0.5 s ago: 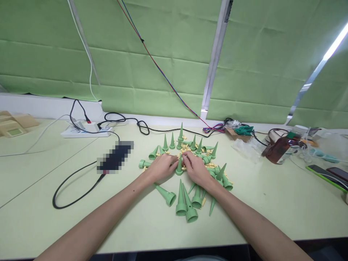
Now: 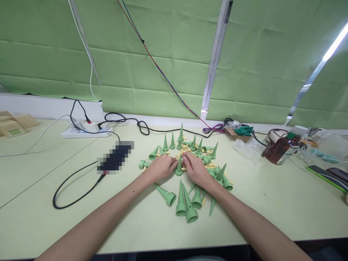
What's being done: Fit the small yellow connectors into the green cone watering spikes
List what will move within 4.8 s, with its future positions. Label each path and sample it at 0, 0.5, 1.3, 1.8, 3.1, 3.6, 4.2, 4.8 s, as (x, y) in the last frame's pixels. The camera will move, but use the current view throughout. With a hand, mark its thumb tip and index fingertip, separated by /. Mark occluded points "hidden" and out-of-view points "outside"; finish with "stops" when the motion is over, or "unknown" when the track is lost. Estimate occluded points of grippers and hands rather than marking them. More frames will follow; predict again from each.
right hand: (184, 157)/(180, 161) (186, 156)/(182, 157) (185, 161)/(182, 158) (187, 158)/(183, 158) (190, 153)/(188, 158) (186, 156)/(186, 163) (184, 156)/(182, 156) (185, 156)/(182, 156)

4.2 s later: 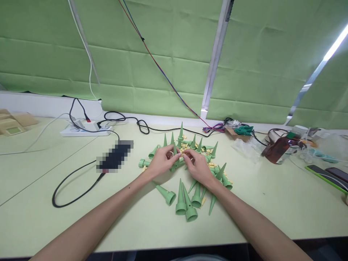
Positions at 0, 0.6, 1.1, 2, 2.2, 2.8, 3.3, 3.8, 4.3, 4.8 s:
right hand: (184, 155)/(181, 155) (185, 155)/(182, 156) (184, 156)/(181, 156) (185, 153)/(186, 162) (183, 156)/(181, 155) (183, 155)/(187, 165) (181, 159)/(180, 157) (182, 156)/(185, 166) (180, 158)/(182, 159) (182, 159)/(183, 163)

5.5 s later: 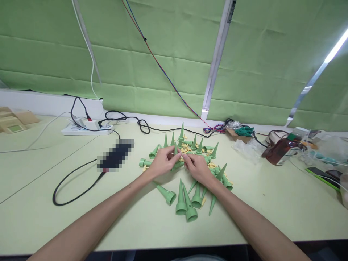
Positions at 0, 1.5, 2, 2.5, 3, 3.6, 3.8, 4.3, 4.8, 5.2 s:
left hand: (181, 154)/(180, 156) (183, 155)/(181, 157) (181, 158)/(184, 158) (180, 159)/(185, 159) (180, 160)/(185, 160) (180, 161)/(186, 161) (181, 161)/(186, 161) (181, 160)/(185, 160) (183, 161)/(186, 162) (182, 162)/(187, 162)
right hand: (183, 155)/(187, 167) (186, 154)/(185, 159) (187, 154)/(185, 156) (187, 154)/(186, 157) (187, 153)/(186, 158) (187, 153)/(186, 160) (186, 153)/(188, 161) (186, 153)/(187, 161) (186, 154)/(189, 162) (187, 154)/(190, 164)

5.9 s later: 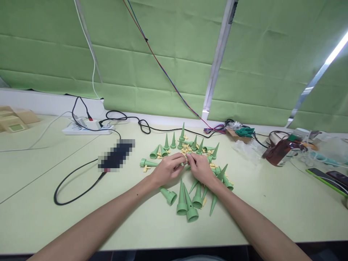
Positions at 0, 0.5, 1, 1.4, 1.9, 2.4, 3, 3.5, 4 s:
small yellow connector: (185, 157) (185, 156) (185, 155) (176, 149) (173, 149) hidden hidden hidden hidden
left hand: (182, 164)/(188, 166) (183, 164)/(188, 166) (183, 163)/(188, 164) (177, 149)/(176, 151) (175, 149)/(174, 149) (175, 145)/(172, 145) (175, 146)/(172, 147) (176, 144)/(169, 150) (180, 157)/(177, 161)
right hand: (187, 154)/(190, 165) (187, 154)/(191, 166) (187, 152)/(193, 166) (186, 152)/(193, 166) (185, 153)/(190, 168) (182, 157)/(189, 169) (182, 158)/(190, 169) (182, 158)/(190, 169) (182, 159)/(184, 170)

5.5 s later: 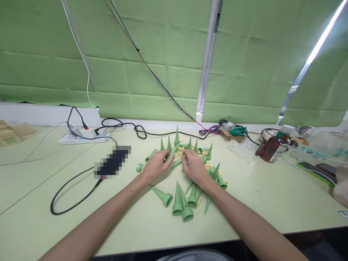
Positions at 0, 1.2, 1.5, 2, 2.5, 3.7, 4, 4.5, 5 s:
green cone watering spike: (172, 154) (169, 162) (169, 163) stops
right hand: (184, 157)/(181, 155) (177, 164)/(175, 164) (177, 164)/(176, 166) (176, 168)/(176, 166) (177, 165)/(176, 167) (178, 163)/(177, 165) (175, 170)/(177, 167) (178, 165)/(177, 166) (177, 164)/(177, 166)

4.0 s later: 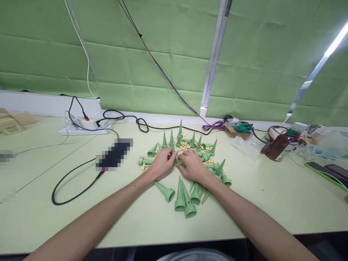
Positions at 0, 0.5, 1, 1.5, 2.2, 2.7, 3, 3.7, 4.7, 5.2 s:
green cone watering spike: (175, 159) (174, 159) (174, 159) (175, 160) (176, 161) (176, 161) (176, 160) (176, 160) (182, 152) (183, 151)
small yellow connector: hidden hidden hidden (181, 149) (178, 153) (177, 155) (177, 154) (178, 155) (185, 147) (187, 145)
left hand: (178, 151)/(170, 159) (178, 151)/(170, 159) (177, 150)/(170, 158) (177, 148)/(171, 157) (179, 149)/(175, 158) (178, 149)/(174, 158) (177, 148)/(171, 156) (178, 149)/(171, 157) (178, 154)/(184, 150) (177, 154)/(183, 146)
right hand: (178, 165)/(179, 162) (180, 160)/(179, 161) (179, 158)/(179, 161) (182, 150)/(181, 156) (181, 152)/(179, 157) (181, 152)/(179, 158) (181, 152)/(178, 157) (180, 156)/(179, 160) (185, 148)/(185, 155) (188, 146)/(188, 153)

